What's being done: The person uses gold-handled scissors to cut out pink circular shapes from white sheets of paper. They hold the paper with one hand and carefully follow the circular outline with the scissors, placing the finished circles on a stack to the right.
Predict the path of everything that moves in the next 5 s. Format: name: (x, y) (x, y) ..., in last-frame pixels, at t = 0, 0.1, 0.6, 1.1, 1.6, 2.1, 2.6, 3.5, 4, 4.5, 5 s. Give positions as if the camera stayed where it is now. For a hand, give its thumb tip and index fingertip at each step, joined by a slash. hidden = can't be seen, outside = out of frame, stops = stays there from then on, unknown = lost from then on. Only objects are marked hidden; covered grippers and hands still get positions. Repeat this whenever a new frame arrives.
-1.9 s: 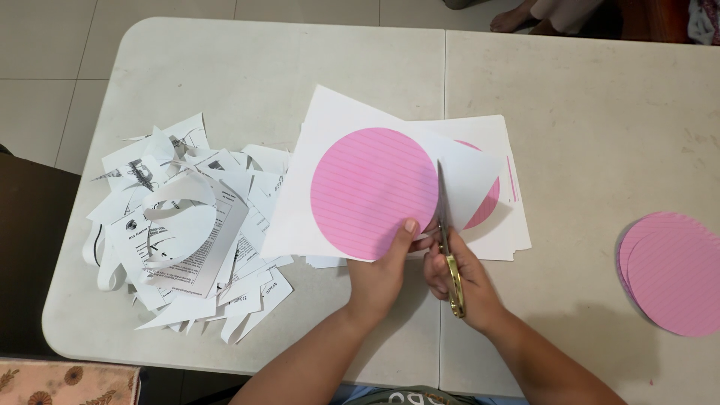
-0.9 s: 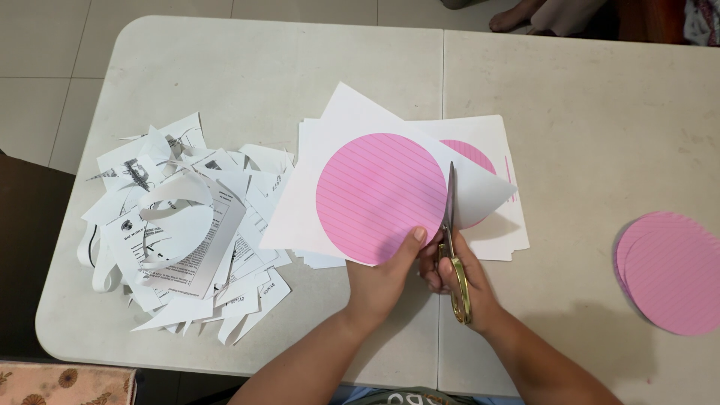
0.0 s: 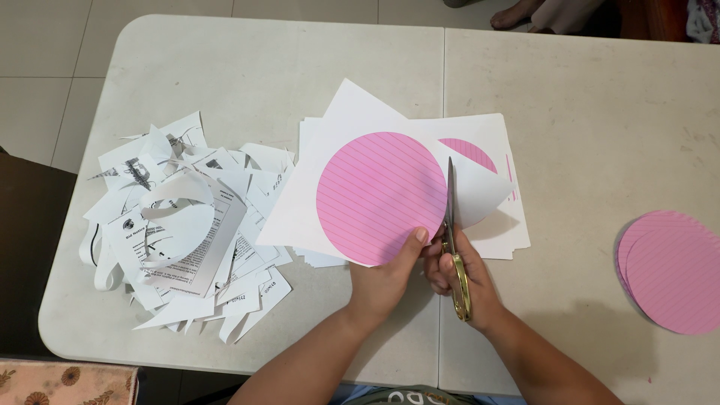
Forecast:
gold-handled scissors: (450, 237) (449, 237) (443, 238) (436, 244) stops
paper with large pink lined circle: (381, 199) (380, 199) (374, 197) (369, 195) (374, 200) (369, 199) (371, 198) (367, 198) stops
left hand: (419, 233)/(416, 221) (417, 232)/(416, 218) (408, 227)/(403, 216) (408, 223)/(406, 218) (414, 231)/(412, 230) (410, 227)/(405, 222) (415, 227)/(410, 222) (409, 225)/(403, 217) (406, 223)/(398, 214) stops
right hand: (446, 254)/(426, 245) (446, 255)/(423, 241) (437, 256)/(423, 249) (428, 261)/(420, 259) (438, 264)/(422, 259) (432, 270)/(418, 254) (430, 258)/(416, 248) (430, 262)/(418, 256) (429, 260)/(417, 257) (429, 261)/(416, 256) (432, 260)/(422, 260)

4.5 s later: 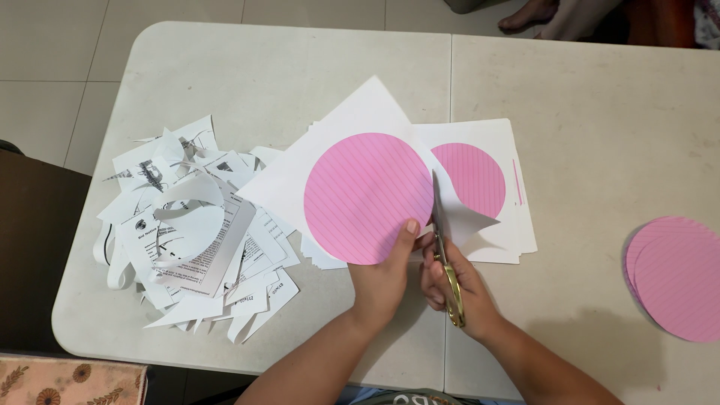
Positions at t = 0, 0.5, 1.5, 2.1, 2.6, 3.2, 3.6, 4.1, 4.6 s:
left hand: (410, 224)/(402, 216) (409, 224)/(403, 213) (419, 232)/(415, 222) (414, 228)/(412, 216) (416, 228)/(411, 219) (423, 230)/(418, 220) (420, 230)/(417, 219) (420, 227)/(416, 218) (421, 233)/(418, 225)

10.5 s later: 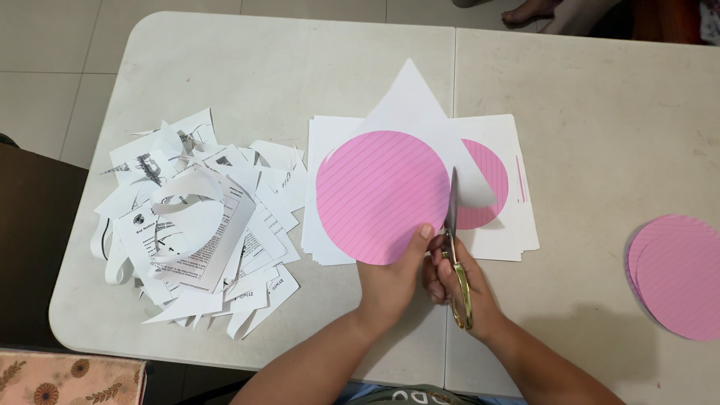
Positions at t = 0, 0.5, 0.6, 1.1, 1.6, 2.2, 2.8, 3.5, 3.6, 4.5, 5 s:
left hand: (424, 230)/(422, 228) (422, 233)/(421, 224) (421, 231)/(419, 223) (420, 228)/(420, 219) (429, 236)/(433, 239) (422, 229)/(423, 220) (431, 238)/(435, 247) (430, 237)/(431, 237) (429, 237)/(429, 234) (429, 238)/(430, 236) (424, 237)/(424, 231)

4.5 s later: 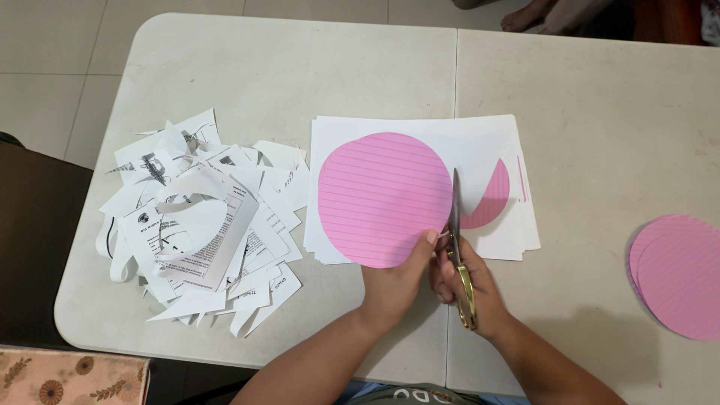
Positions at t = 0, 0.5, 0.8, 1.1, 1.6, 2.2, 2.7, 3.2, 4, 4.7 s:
left hand: (431, 235)/(432, 234) (426, 234)/(426, 228) (421, 225)/(421, 215) (424, 225)/(420, 219) (425, 229)/(426, 229) (424, 228)/(426, 227) (420, 225)/(419, 220) (422, 224)/(422, 216) (420, 224)/(418, 213) (427, 227)/(425, 224)
right hand: (445, 265)/(433, 253) (440, 261)/(429, 252) (438, 260)/(425, 256) (441, 260)/(426, 252) (441, 253)/(427, 250) (440, 253)/(426, 250) (437, 254)/(428, 250) (440, 253)/(431, 250) (437, 253)/(428, 247) (445, 255)/(436, 250)

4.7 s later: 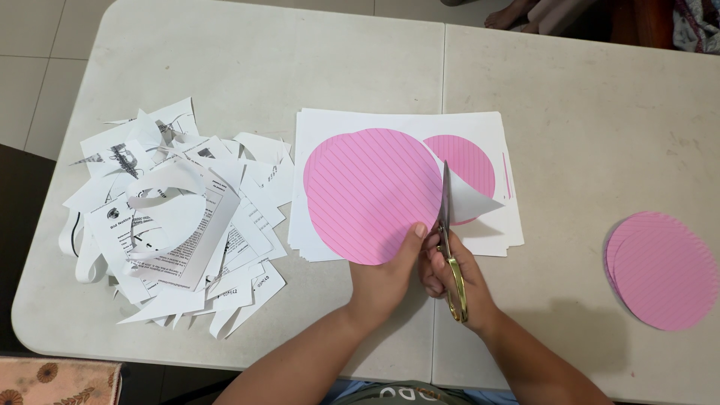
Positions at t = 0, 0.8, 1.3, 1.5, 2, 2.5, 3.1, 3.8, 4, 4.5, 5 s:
paper with large pink lined circle: (375, 196) (371, 194) (373, 193) (373, 194) (362, 193) (369, 194) (362, 192) (367, 194) (367, 195) (363, 196) (358, 194)
left hand: (420, 228)/(418, 224) (415, 226)/(412, 216) (415, 226)/(410, 218) (416, 226)/(410, 217) (411, 221)/(406, 213) (415, 225)/(409, 217) (409, 219)/(405, 212) (413, 225)/(411, 218) (412, 225)/(410, 217) (410, 223)/(406, 213) (405, 220)/(399, 206)
right hand: (436, 256)/(426, 250) (432, 252)/(420, 252) (432, 257)/(420, 247) (432, 256)/(420, 246) (424, 257)/(412, 243) (432, 254)/(418, 248) (427, 257)/(412, 245) (429, 256)/(417, 247) (427, 255)/(415, 248) (428, 255)/(424, 259) (423, 258)/(425, 263)

